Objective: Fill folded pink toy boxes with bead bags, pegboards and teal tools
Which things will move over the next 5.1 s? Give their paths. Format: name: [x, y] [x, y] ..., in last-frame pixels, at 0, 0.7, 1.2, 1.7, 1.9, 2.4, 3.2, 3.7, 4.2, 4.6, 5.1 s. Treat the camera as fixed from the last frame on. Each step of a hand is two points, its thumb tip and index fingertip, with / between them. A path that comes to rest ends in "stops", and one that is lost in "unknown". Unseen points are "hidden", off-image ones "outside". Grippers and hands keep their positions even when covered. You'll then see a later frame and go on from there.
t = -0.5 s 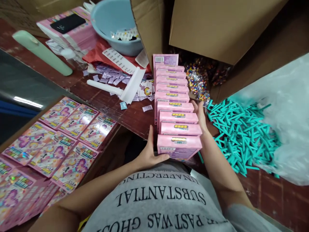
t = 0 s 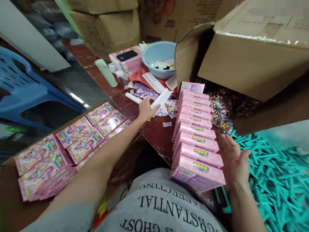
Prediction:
white sheet of round seal stickers: [162, 101] [176, 90] [197, 118] [198, 117] [194, 119] [191, 122] [180, 158] [193, 167] [194, 161] [187, 172] [192, 167]
left hand: [160, 109]/[152, 99] [183, 104]/[177, 100] [180, 110]/[173, 99] [180, 108]/[173, 106] [177, 108]/[169, 109] [171, 111]/[165, 110] [156, 128]/[145, 128] [163, 145]/[157, 145] [162, 145]/[160, 142] [162, 150]/[158, 151] [164, 148]/[162, 149]
right hand: [250, 149]/[225, 135] [194, 117]/[202, 98] [215, 124]/[217, 124] [221, 123]/[223, 125] [218, 123]/[218, 127] [231, 127]/[229, 121] [203, 172]/[201, 169] [214, 189]/[207, 173] [214, 171]/[216, 175] [222, 170]/[222, 170] [206, 155]/[203, 154]

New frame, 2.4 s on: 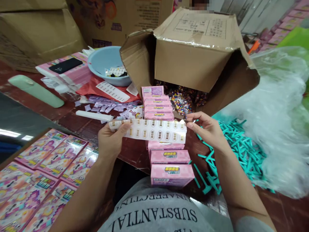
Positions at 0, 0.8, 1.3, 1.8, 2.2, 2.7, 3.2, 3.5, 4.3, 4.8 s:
white sheet of round seal stickers: [152, 130] [137, 183] [150, 187] [155, 176] [151, 191] [154, 183] [146, 168] [145, 167] [150, 168] [152, 163]
left hand: [130, 124]/[125, 124] [106, 156]/[98, 157] [125, 169]/[118, 171] [128, 166]/[124, 164] [127, 173]/[123, 176] [129, 169]/[127, 171] [127, 163]/[125, 164] [125, 157]/[123, 159] [130, 156]/[126, 159] [132, 150]/[129, 152]
right hand: [186, 125]/[185, 118] [174, 175]/[172, 173] [182, 191]/[176, 176] [180, 171]/[183, 174] [186, 168]/[185, 169] [174, 156]/[172, 155] [169, 164]/[172, 163] [170, 158]/[173, 162] [172, 152]/[172, 153] [168, 144]/[168, 145]

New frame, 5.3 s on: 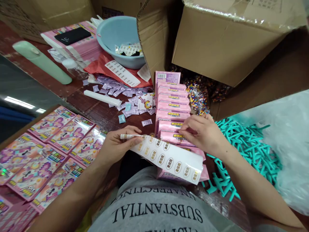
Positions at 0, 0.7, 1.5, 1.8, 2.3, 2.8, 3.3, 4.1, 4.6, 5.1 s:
white sheet of round seal stickers: [167, 157] [172, 148] [177, 139] [181, 138] [179, 136] [183, 125] [183, 126] [185, 122] [186, 115] [187, 108]
left hand: [143, 138]/[139, 139] [151, 133]/[149, 134] [157, 124]/[154, 124] [160, 123]/[158, 124] [158, 116]/[159, 122] [162, 111]/[161, 117] [160, 100]/[160, 113] [163, 97]/[160, 105] [164, 95]/[166, 94] [165, 91]/[166, 93]
right hand: [181, 131]/[184, 132] [179, 140]/[179, 139] [176, 121]/[175, 117] [178, 111]/[180, 112] [175, 107]/[174, 107] [175, 99]/[178, 100] [175, 97]/[174, 99] [174, 93]/[174, 90] [170, 102]/[172, 101] [172, 98]/[179, 103]

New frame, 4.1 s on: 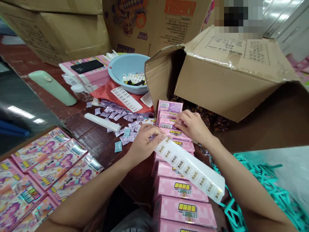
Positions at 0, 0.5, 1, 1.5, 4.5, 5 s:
stack of pink toy boxes: [177, 161] [177, 161] [177, 161] [177, 161] [174, 150] [171, 163]
white sheet of round seal stickers: [188, 167] [190, 160] [190, 149] [187, 147] outside outside
left hand: [164, 134]/[161, 141] [166, 133]/[167, 132] [167, 129]/[168, 129] [165, 126]/[162, 132] [107, 205]/[111, 204] [123, 183]/[126, 184]
right hand: [175, 125]/[176, 122] [171, 144]/[173, 140] [174, 136]/[181, 140] [180, 115]/[180, 117] unknown

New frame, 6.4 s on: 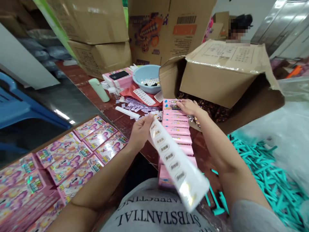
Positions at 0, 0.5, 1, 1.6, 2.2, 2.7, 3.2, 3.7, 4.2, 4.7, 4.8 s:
white sheet of round seal stickers: [176, 162] [166, 119] [170, 121] [170, 121] [171, 123] [174, 127] [166, 121] [144, 115] [150, 120] [149, 169] [150, 193]
left hand: [155, 114]/[157, 127] [140, 103]/[141, 104] [156, 117]/[151, 111] [155, 113]/[151, 116] [165, 119]/[165, 118] [164, 121]/[164, 119] [153, 116]/[148, 115] [128, 114]/[124, 110] [132, 124]/[125, 125] [130, 149]/[125, 147] [134, 161]/[129, 160]
right hand: [172, 101]/[175, 105] [185, 127]/[188, 128] [189, 116]/[191, 116] [192, 110]/[195, 121] [174, 121]/[180, 117] [174, 121]/[177, 123] [198, 115]/[194, 114] [197, 171]/[197, 171] [186, 173]/[187, 173] [181, 171]/[179, 166] [181, 171]/[178, 167]

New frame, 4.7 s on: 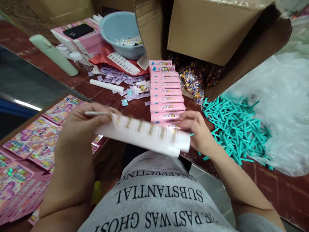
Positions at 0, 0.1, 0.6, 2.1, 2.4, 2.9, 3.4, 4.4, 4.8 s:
white sheet of round seal stickers: [142, 134] [146, 153] [147, 140] [176, 144] [179, 150] [172, 159] [165, 130] [163, 125] [170, 126]
left hand: [114, 115]/[107, 115] [122, 127]/[117, 128] [127, 126]/[122, 126] [147, 135]/[148, 134] [151, 137]/[150, 138] [149, 147]/[149, 147] [142, 121]/[140, 123] [149, 109]/[147, 112] [152, 114]/[151, 117]
right hand: [177, 131]/[173, 127] [176, 131]/[173, 129] [186, 133]/[185, 134] [210, 146]/[203, 139] [218, 131]/[220, 131] [170, 118]/[170, 117] [189, 127]/[188, 126] [177, 121]/[174, 117] [174, 95]/[176, 96]

